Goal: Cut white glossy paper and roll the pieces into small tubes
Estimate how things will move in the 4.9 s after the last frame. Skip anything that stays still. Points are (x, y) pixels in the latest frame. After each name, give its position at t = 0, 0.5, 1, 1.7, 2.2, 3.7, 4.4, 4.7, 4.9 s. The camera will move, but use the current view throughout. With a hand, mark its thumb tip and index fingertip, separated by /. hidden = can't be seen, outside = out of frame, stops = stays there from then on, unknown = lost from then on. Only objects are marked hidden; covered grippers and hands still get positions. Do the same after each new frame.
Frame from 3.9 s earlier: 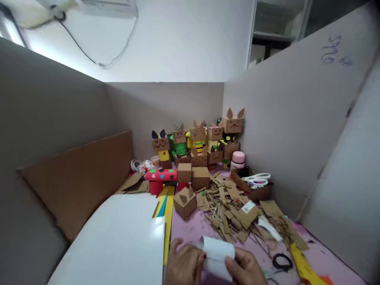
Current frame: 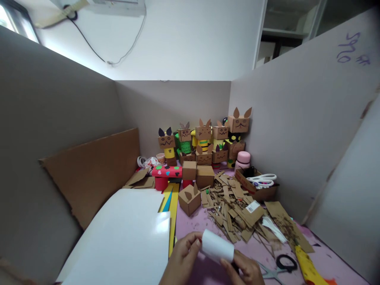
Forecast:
white paper tube: (218, 247) (219, 249) (218, 252) (218, 256) (222, 250) (216, 251) (212, 253) stops
left hand: (203, 238)/(208, 245) (207, 246)/(210, 247) (193, 230)/(195, 235) (204, 244)/(204, 229) (185, 231)/(189, 230) (179, 221)/(182, 234) (192, 228)/(194, 241) (189, 224)/(187, 244) (195, 230)/(192, 248)

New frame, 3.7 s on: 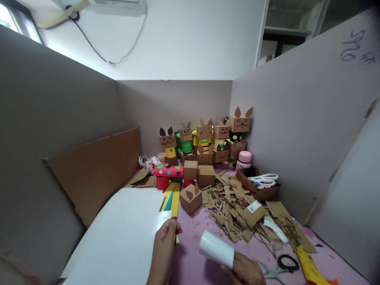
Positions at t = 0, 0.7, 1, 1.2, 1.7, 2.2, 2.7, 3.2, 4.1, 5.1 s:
left hand: (180, 219)/(183, 233) (192, 227)/(194, 239) (189, 223)/(188, 242) (195, 228)/(192, 246) (185, 221)/(185, 240) (200, 232)/(198, 246) (202, 234)/(201, 247) (201, 234)/(204, 246) (204, 243)/(206, 247) (206, 245)/(206, 247)
right hand: (221, 268)/(212, 260) (224, 268)/(216, 268) unknown

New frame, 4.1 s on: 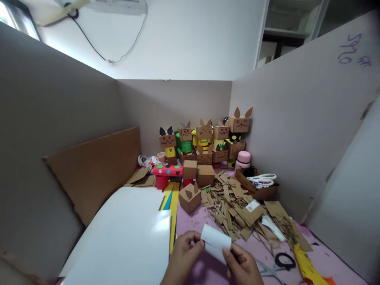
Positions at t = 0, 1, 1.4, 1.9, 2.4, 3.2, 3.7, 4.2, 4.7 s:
left hand: (204, 242)/(205, 246) (206, 244)/(205, 246) (202, 235)/(205, 249) (204, 237)/(203, 237) (200, 235)/(204, 245) (202, 235)/(202, 238) (213, 251)/(210, 250) (193, 228)/(194, 241) (193, 227)/(194, 239)
right hand: (223, 246)/(215, 255) (223, 245)/(218, 256) (223, 243)/(216, 253) (223, 243)/(218, 255) (221, 244)/(214, 255) (223, 243)/(217, 254) (221, 244)/(218, 261) (225, 240)/(220, 254) (225, 239)/(221, 251)

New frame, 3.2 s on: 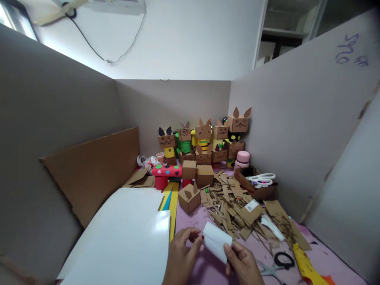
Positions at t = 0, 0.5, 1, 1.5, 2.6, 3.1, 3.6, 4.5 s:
left hand: (201, 236)/(202, 238) (212, 251)/(210, 250) (192, 228)/(194, 241) (192, 228)/(193, 239) (208, 237)/(207, 243) (209, 237)/(207, 244) (206, 237)/(205, 237) (209, 241)/(205, 241)
right hand: (223, 243)/(217, 254) (220, 244)/(218, 261) (224, 240)/(220, 254) (224, 239)/(220, 251) (222, 247)/(223, 259) (224, 241)/(224, 254) (229, 235)/(227, 246) (226, 237)/(223, 245)

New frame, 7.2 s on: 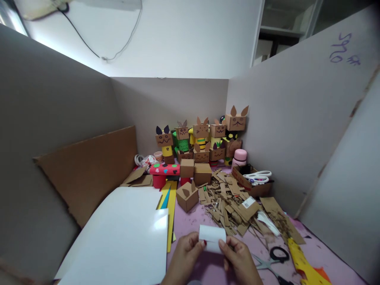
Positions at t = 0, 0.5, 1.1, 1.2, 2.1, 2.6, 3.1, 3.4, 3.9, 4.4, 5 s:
white paper tube: (212, 239) (213, 236) (216, 236) (214, 237) (214, 237) (213, 239) (214, 236) (208, 238) (207, 242) (199, 237) (210, 245)
left hand: (209, 241)/(211, 248) (204, 237)/(202, 244) (195, 227)/(199, 237) (198, 230)/(199, 242) (203, 236)/(203, 247) (199, 233)/(202, 247) (195, 228)/(196, 232) (204, 232)/(204, 241) (212, 240)/(210, 246) (194, 222)/(194, 232) (204, 231)/(206, 241)
right hand: (219, 238)/(221, 253) (220, 237)/(223, 253) (222, 236)/(225, 252) (221, 238)/(224, 254) (221, 237)/(224, 253) (219, 238)/(222, 254) (222, 236)/(224, 251) (220, 240)/(216, 248) (217, 244)/(216, 259) (224, 240)/(233, 258) (208, 259)/(208, 237)

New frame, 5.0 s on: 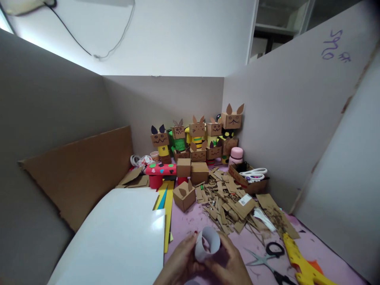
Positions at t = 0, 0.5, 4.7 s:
white paper tube: (207, 245) (219, 233) (181, 214)
left hand: (200, 230)/(203, 240) (192, 233)/(191, 219) unknown
right hand: (205, 258)/(205, 237) (216, 245)/(217, 230) unknown

